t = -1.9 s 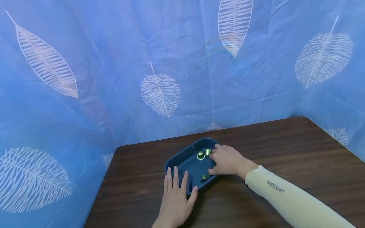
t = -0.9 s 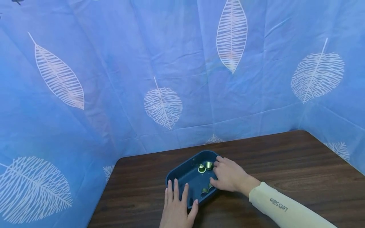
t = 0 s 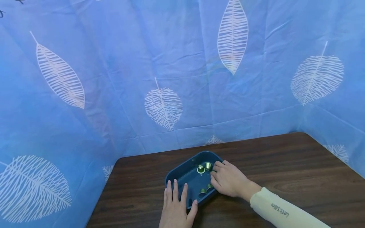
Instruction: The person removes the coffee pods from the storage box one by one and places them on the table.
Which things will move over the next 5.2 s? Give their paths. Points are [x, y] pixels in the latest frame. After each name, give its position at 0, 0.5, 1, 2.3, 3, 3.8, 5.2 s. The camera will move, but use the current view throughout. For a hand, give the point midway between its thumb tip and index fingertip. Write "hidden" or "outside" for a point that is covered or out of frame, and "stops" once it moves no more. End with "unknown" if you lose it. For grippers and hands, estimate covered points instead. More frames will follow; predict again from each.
green coffee pod: hidden hidden [205, 180] [202, 182] [204, 182] [208, 171] [242, 159]
right hand: [215, 176] [213, 177] [208, 180] [206, 182] [206, 183] [211, 172] [243, 163]

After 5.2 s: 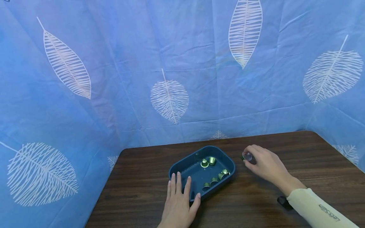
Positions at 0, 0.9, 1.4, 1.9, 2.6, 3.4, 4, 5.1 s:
green coffee pod: [248, 156] [256, 161] [258, 166] stops
right hand: [249, 160] [257, 164] [260, 170] [262, 172] [261, 173] [255, 163] [242, 161] [231, 166]

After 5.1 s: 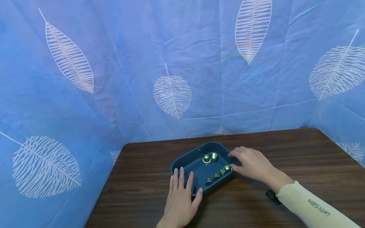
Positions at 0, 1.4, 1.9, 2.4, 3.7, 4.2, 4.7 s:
right hand: [234, 162] [228, 168] [228, 170] [227, 172] stops

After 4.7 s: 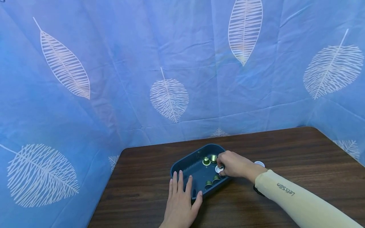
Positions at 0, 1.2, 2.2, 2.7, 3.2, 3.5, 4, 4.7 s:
green coffee pod: [220, 169] [220, 168] [220, 166] [223, 161] [230, 155] [234, 153] [244, 154] [259, 153]
right hand: [223, 173] [224, 172] [223, 171] [226, 165] [233, 159] [237, 158] [247, 158] [262, 158]

